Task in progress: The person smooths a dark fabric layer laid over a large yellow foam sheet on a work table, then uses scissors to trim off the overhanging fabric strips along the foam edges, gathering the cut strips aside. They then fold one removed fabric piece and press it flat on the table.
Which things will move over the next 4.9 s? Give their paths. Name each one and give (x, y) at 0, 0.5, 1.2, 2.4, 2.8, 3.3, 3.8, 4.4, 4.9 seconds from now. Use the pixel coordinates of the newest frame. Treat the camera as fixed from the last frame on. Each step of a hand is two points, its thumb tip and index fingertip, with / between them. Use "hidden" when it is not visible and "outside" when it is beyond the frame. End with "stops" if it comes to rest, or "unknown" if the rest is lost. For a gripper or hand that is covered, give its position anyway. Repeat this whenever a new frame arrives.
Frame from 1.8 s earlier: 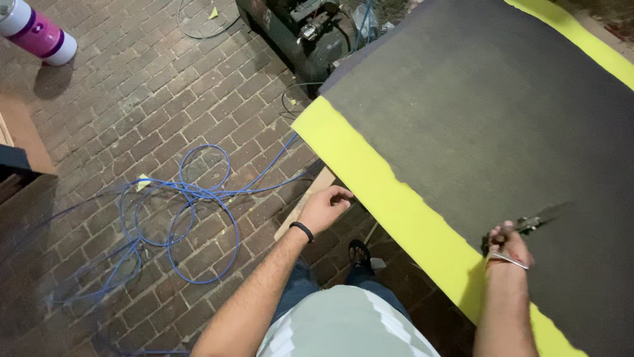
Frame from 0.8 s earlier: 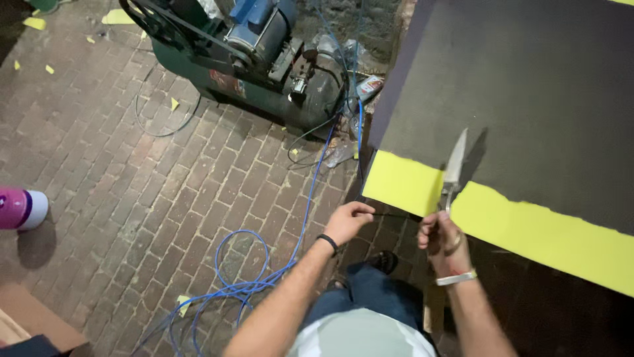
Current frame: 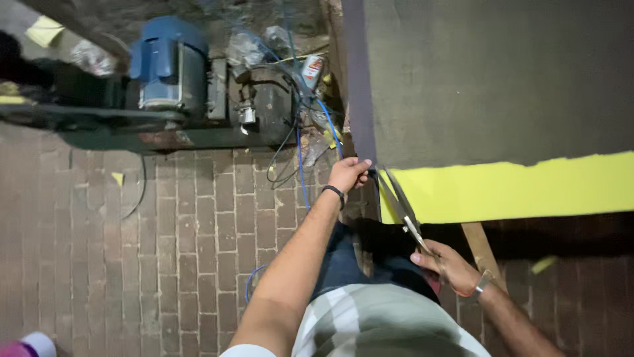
large metal scissors: (408, 223) (392, 203) (377, 153) (362, 74) (359, 46) (361, 15) outside outside outside
long narrow dark fabric strip: (358, 79) (356, 76) (352, 49) (343, 39) (327, 14) outside outside outside outside
left hand: (369, 161)/(366, 166) (378, 176)/(371, 182) (349, 174)/(337, 173) (314, 165)/(301, 167) (276, 144)/(269, 148) (204, 83)/(209, 90) (240, 95)/(239, 102) (256, 110)/(251, 107) (256, 108)/(248, 114)
right hand: (413, 255)/(418, 260) (384, 227)/(389, 240) (371, 174)/(374, 192) (357, 87)/(362, 103) (353, 61)/(359, 79) (354, 32)/(359, 52) (353, 1)/(358, 21) outside outside

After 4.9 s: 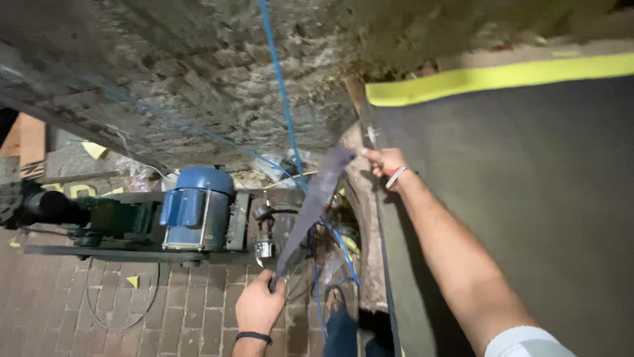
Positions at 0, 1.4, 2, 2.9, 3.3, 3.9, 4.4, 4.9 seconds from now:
large metal scissors: (372, 136) outside outside outside outside outside outside outside
long narrow dark fabric strip: (313, 206) outside outside outside outside (609, 348) (615, 340) (619, 288)
left hand: (282, 279)/(274, 282) outside outside outside outside outside outside outside
right hand: (363, 153)/(372, 162) outside outside outside outside outside outside outside

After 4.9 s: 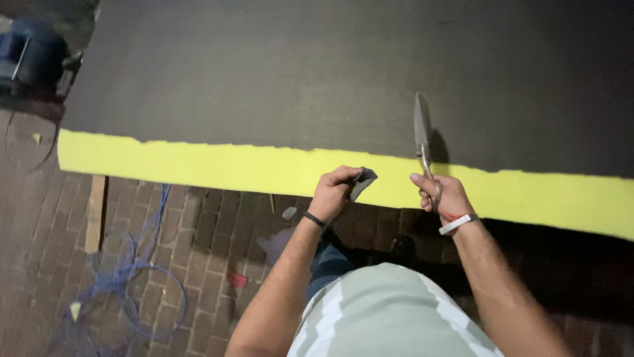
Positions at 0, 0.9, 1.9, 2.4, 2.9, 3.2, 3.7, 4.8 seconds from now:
large metal scissors: (424, 152) (378, 142) (279, 110) (305, 93) (214, 91) (194, 86) (193, 90) (370, 231)
long narrow dark fabric strip: (359, 185) (291, 215) (234, 273) stops
left hand: (348, 188)/(361, 173) (290, 201)/(273, 172) (259, 174)/(249, 156) (267, 128)/(252, 110) (198, 111)/(180, 98) (146, 113)/(126, 100) (121, 104)/(99, 99) (312, 186)/(311, 154)
right hand: (412, 176)/(419, 188) (376, 160)/(384, 171) (302, 141)/(311, 151) (325, 127)/(332, 135) (252, 127)/(262, 134) (235, 124)/(243, 132) (238, 129)/(244, 137) (372, 234)/(369, 246)

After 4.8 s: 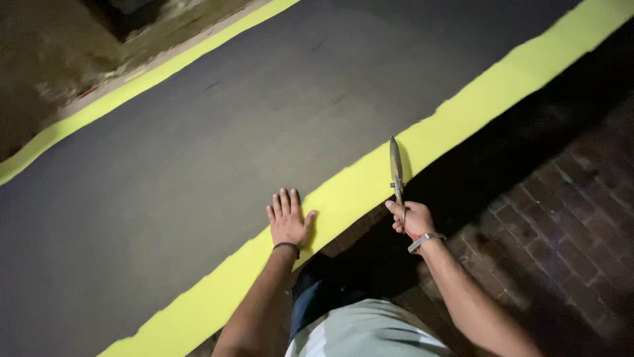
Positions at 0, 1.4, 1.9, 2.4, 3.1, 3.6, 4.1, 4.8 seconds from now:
large metal scissors: (397, 184) (631, 18) outside outside outside stops
wide dark fabric offcut: hidden outside outside outside outside outside (424, 52) (414, 38)
left hand: (313, 211)/(291, 190) (523, 62)/(497, 45) (522, 33)/(497, 18) (511, 26)/(487, 17) (536, 34)/(503, 35) (523, 24)/(498, 40) (439, 61)/(422, 66) (464, 0)/outside
right hand: (388, 202)/(393, 212) (569, 82)/(571, 93) (595, 30)/(600, 39) outside outside outside (533, 26)/(526, 8) outside

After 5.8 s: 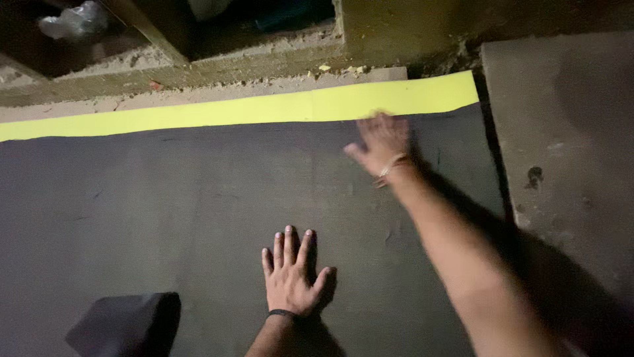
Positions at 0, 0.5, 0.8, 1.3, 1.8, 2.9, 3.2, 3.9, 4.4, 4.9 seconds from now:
left hand: (329, 268)/(305, 230) (331, 257)/(307, 221) (336, 255)/(309, 214) (89, 224)/(65, 206) (89, 214)/(64, 196) (35, 151)/(26, 134) (30, 164)/(17, 147) (40, 257)/(24, 231) outside/(41, 325) outside/(60, 356)
right hand: (351, 150)/(367, 116) (273, 196)/(282, 159) (265, 200)/(271, 163) (196, 180)/(210, 148) (161, 156)/(178, 124) (117, 156)/(134, 126) (123, 154)/(139, 124) (89, 220)/(109, 189) (63, 338)/(73, 301) outside/(87, 345)

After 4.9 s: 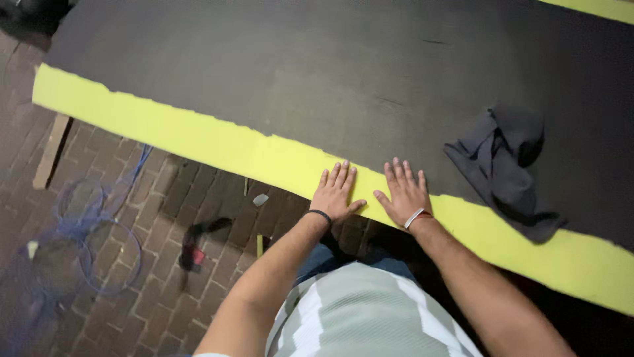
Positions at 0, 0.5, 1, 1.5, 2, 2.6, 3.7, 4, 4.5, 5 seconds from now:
left hand: (365, 202)/(352, 168) (322, 177)/(309, 151) (394, 215)/(395, 181) (395, 222)/(389, 188) (394, 234)/(389, 200) (387, 236)/(384, 202) (386, 232)/(383, 197) (403, 241)/(400, 204) (398, 231)/(409, 212) (393, 234)/(407, 219)
right hand: (377, 193)/(390, 164) (384, 215)/(399, 195) (450, 245)/(479, 232) (469, 258)/(495, 241) (449, 249)/(451, 250) (567, 314)/(573, 312) (537, 342)/(547, 333) (539, 325)/(530, 338) (487, 262)/(485, 259) (488, 284)/(493, 280)

